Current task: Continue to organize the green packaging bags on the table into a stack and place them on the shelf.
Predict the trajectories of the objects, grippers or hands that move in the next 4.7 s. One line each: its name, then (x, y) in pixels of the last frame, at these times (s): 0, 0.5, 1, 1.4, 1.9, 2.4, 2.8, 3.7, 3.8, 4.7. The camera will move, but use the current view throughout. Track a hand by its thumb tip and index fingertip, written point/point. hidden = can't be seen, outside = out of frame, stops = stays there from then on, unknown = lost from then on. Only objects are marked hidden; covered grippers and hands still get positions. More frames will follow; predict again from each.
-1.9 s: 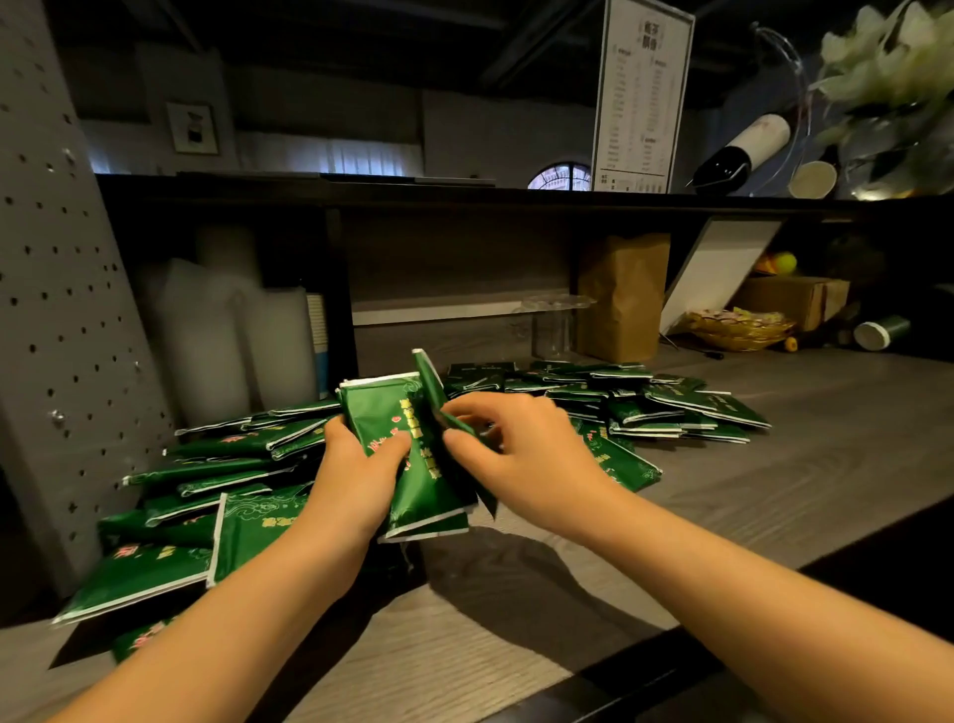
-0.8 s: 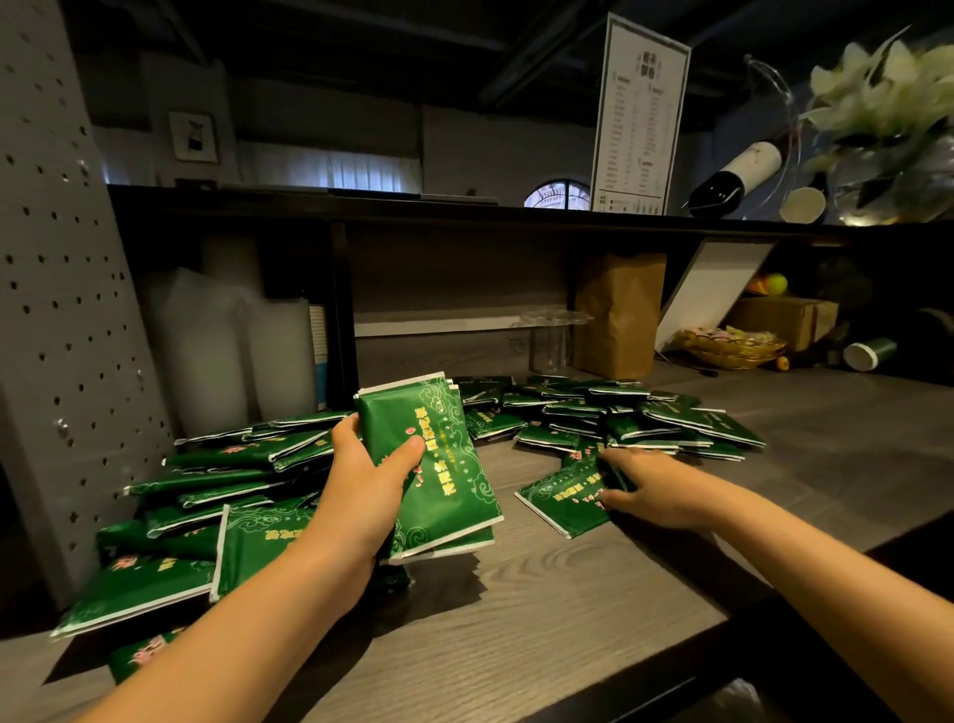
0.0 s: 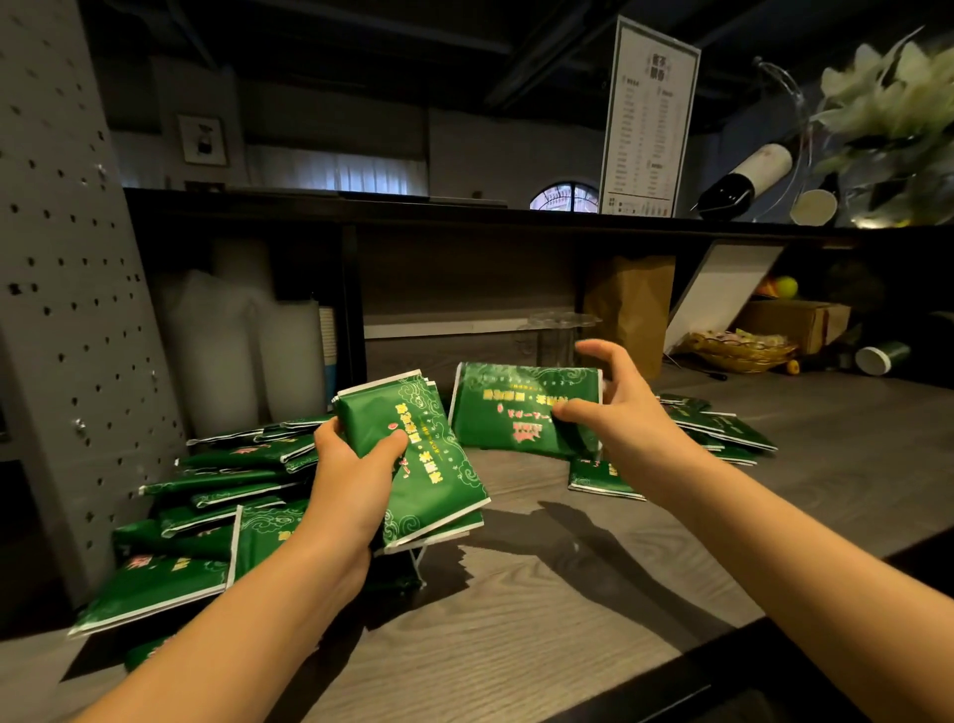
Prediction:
stack of green packets: (414, 459) (399, 454) (383, 454) (421, 465) (431, 476) (440, 464) (460, 438) (376, 421) (366, 411) (375, 433)
green packet: (416, 456) (395, 456) hidden hidden hidden hidden hidden hidden hidden hidden
green packet: (525, 408) (462, 409) (384, 452) (423, 463) (447, 472) (468, 453) (488, 429) (394, 407) (383, 396) hidden
heap of green packets: (608, 420) (608, 420) (608, 420) (608, 420) (608, 420) (610, 414) (605, 426) (541, 450) stops
green packet: hidden hidden hidden hidden hidden hidden hidden (459, 423) (465, 406) (384, 429)
left hand: (401, 425)/(370, 408) (387, 417)/(355, 406) (348, 404)/(333, 415) (408, 425)/(379, 415) (423, 436)/(398, 424) (437, 421)/(403, 407) (453, 399)/(413, 386) (359, 382)/(333, 370) (347, 376)/(323, 363) (348, 379)/(302, 364)
right hand: (548, 406)/(563, 353) (494, 409)/(488, 411) (402, 452)/(422, 465) (508, 417)/(504, 421) (610, 378)/(623, 369) (595, 395)/(606, 388) (563, 413)/(566, 400) (476, 417)/(485, 385) (481, 404)/(486, 371) (387, 427)/(399, 430)

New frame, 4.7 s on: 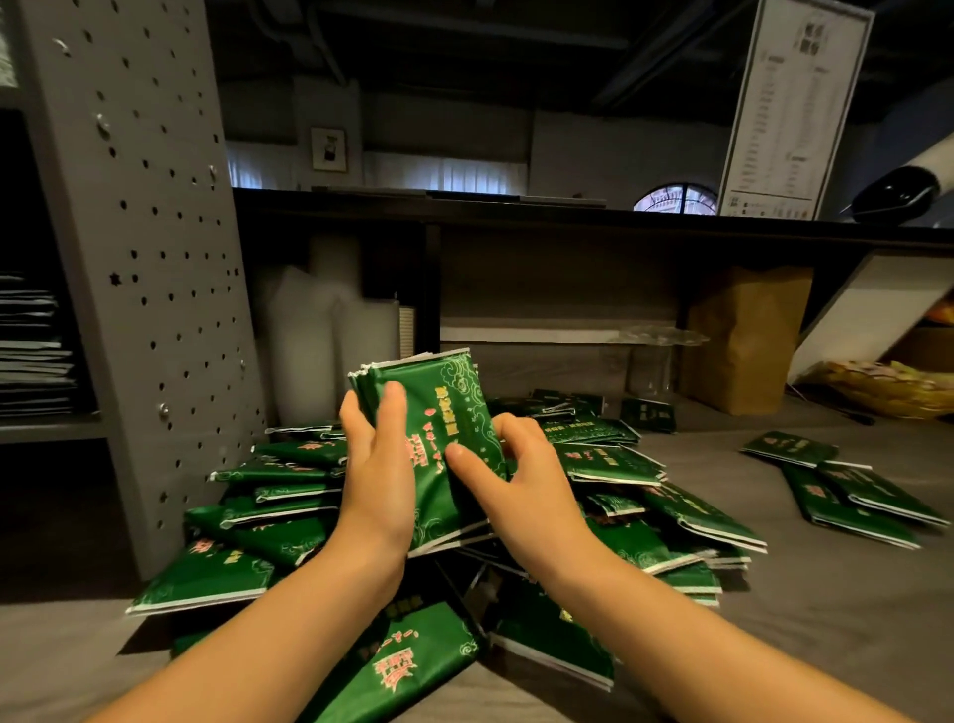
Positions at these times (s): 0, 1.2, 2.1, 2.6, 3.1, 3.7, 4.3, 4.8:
stack of green packets: (432, 450) (440, 450) (469, 461) (473, 466) (471, 464) (471, 466) (448, 464) (457, 464)
green packet: hidden (530, 399) (471, 459) (475, 461) (473, 460) (472, 462) (442, 462) hidden
green packet: hidden hidden hidden (603, 450) (618, 422) (603, 480) (528, 421) (461, 464)
left hand: (409, 389)/(368, 368) (422, 408)/(386, 370) (465, 417)/(405, 369) (471, 422)/(406, 369) (466, 420)/(406, 369) (468, 422)/(407, 371) (449, 419)/(422, 387) (465, 416)/(380, 368)
right hand: (445, 446)/(458, 451) (534, 399)/(517, 366) (604, 420)/(592, 412) (601, 462)/(625, 416) (602, 394)/(631, 403) (588, 466)/(609, 449) (537, 387)/(526, 348) (477, 423)/(470, 370)

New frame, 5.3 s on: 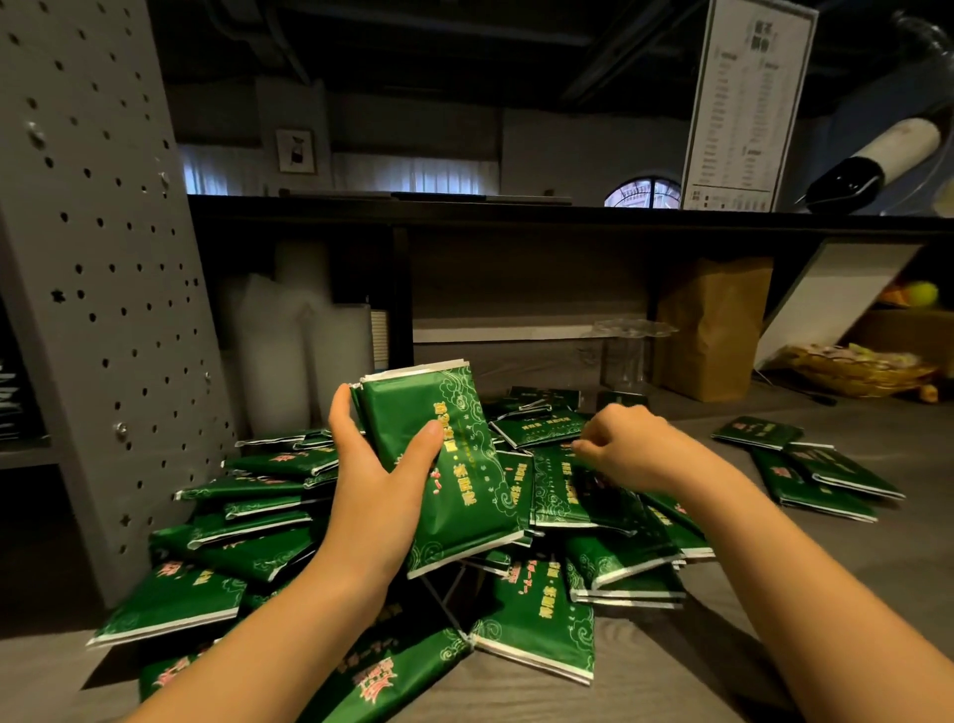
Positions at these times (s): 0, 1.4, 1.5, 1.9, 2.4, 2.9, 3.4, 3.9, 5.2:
stack of green packets: (443, 465) (417, 463) (412, 464) (407, 459) (410, 447) (408, 440) (404, 458) (409, 453) (647, 408)
green packet: (444, 464) (417, 460) (409, 461) hidden hidden hidden hidden hidden hidden
green packet: (578, 487) (504, 379) (481, 400) (415, 459) (412, 446) (408, 438) (396, 455) hidden hidden
green packet: hidden (515, 503) (515, 503) (515, 503) (515, 503) (530, 449) (464, 415) (409, 455) (714, 396)
green packet: (844, 471) (844, 471) (844, 471) (844, 471) (844, 471) (844, 471) (844, 471) (844, 471) (815, 467)
left hand: (433, 419)/(356, 370) (405, 416)/(361, 392) (396, 413)/(353, 388) (436, 401)/(327, 367) (408, 404)/(328, 364) (404, 398)/(328, 357) (412, 407)/(361, 371) (419, 382)/(338, 362) (653, 368)/(566, 329)
right hand: (562, 439)/(581, 459) (542, 365)/(530, 310) (515, 386)/(495, 332) (448, 440)/(446, 379) (521, 437)/(550, 418) (539, 433)/(548, 415) (490, 404)/(473, 360) (439, 443)/(429, 379) (736, 456)/(754, 434)

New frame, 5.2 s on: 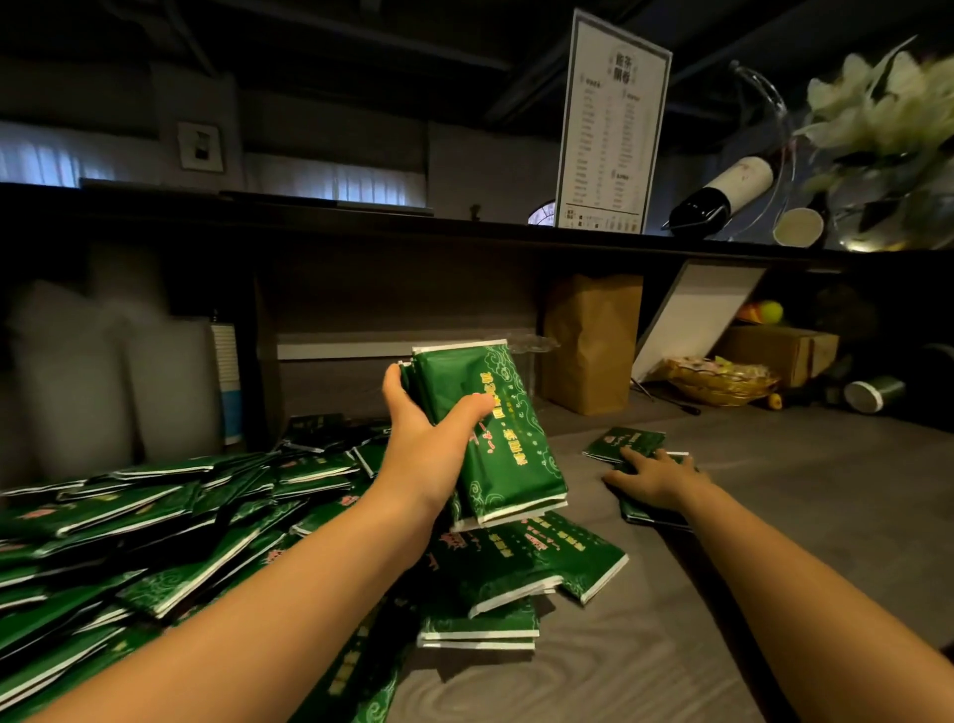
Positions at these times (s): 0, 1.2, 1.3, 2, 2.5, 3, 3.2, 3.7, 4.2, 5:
stack of green packets: (486, 432) (265, 480) (258, 484) (225, 498) (212, 494) (278, 512) (285, 519) (293, 522) (278, 509) (240, 495)
green packet: (490, 429) (191, 489) (175, 495) (91, 530) hidden hidden hidden hidden hidden hidden
green packet: (623, 446) (499, 444) (502, 441) (231, 456) (177, 498) (254, 518) (263, 524) (270, 525) (253, 511) hidden
green packet: (666, 480) hidden hidden (513, 510) (513, 510) (536, 492) (540, 488) (539, 485) (479, 397) (216, 497)
green packet: (656, 511) hidden hidden (543, 559) (543, 559) hidden hidden hidden hidden hidden
left hand: (486, 391)/(406, 348) (255, 432)/(202, 393) (250, 441)/(196, 396) (197, 430)/(179, 403) (246, 436)/(133, 389) (278, 471)/(165, 385) (288, 484)/(180, 388) (289, 483)/(197, 391) (273, 466)/(179, 388) (253, 432)/(179, 378)
right hand: (601, 472)/(622, 447) (516, 460)/(523, 413) (530, 446)/(535, 404) (311, 456)/(287, 379) (253, 497)/(226, 414) (476, 444)/(473, 427) (535, 482)/(547, 468) (516, 495)/(558, 440) (476, 396)/(468, 389) (238, 477)/(274, 367)

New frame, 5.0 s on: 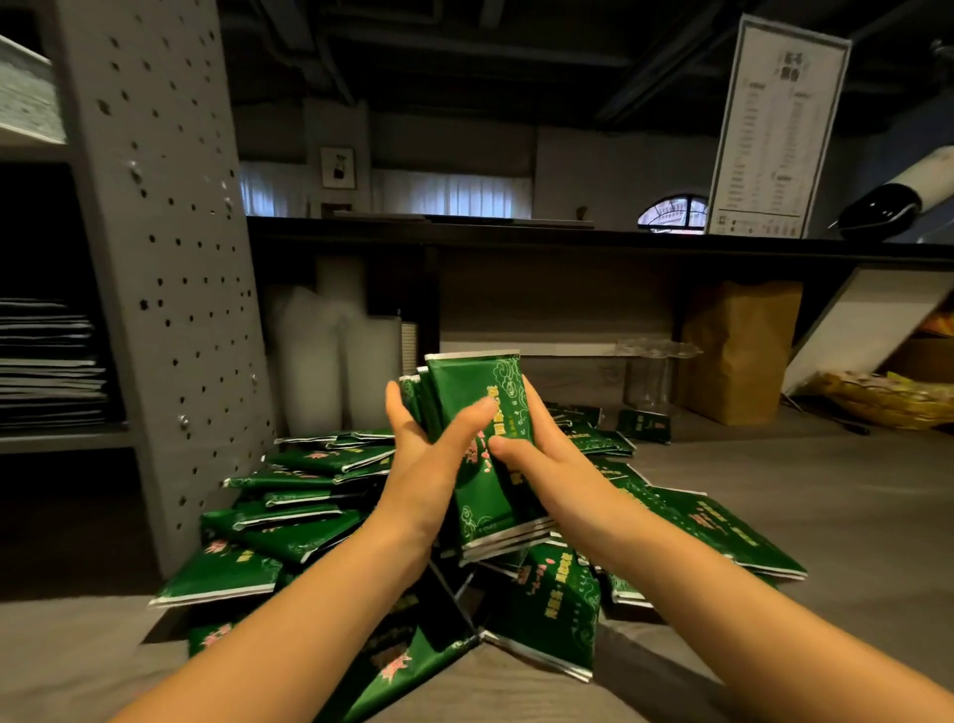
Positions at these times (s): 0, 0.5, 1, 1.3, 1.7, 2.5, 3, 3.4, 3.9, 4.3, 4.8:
stack of green packets: (480, 452) (327, 498) (12, 611) outside outside outside outside outside outside outside outside
green packet: (487, 447) (302, 511) outside outside outside outside outside hidden outside hidden hidden
left hand: (516, 403)/(426, 362) (337, 469)/(254, 361) outside/(5, 513) outside outside outside/(26, 544) outside outside outside outside outside
right hand: (480, 438)/(496, 357) (323, 480)/(402, 358) outside/(171, 409) outside/(116, 454) outside/(135, 469) outside/(126, 464) outside outside outside outside outside

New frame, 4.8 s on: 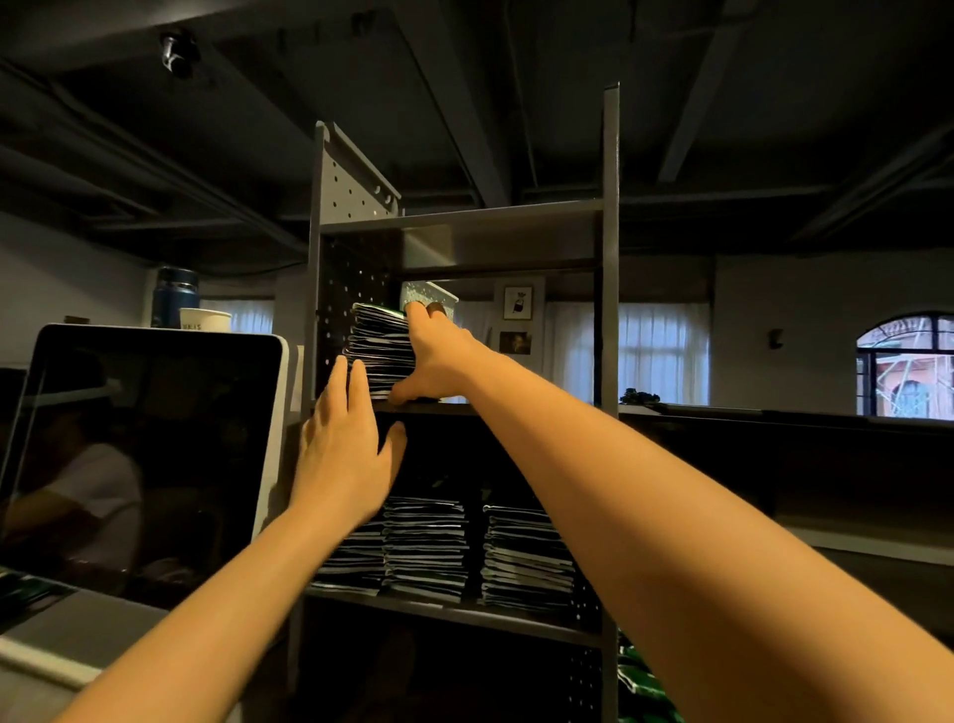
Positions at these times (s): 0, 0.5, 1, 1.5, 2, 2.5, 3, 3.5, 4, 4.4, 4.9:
left hand: (397, 416)/(349, 353) (385, 416)/(343, 363) (585, 496)/(573, 427) (858, 699)/(836, 617) outside/(905, 719) outside outside/(904, 654) outside/(893, 662) outside/(901, 657) outside/(867, 652) outside/(906, 671)
right hand: (389, 398)/(407, 329) (382, 388)/(405, 296) (577, 429)/(555, 407) (874, 650)/(813, 609) outside outside outside/(940, 669) outside outside outside outside

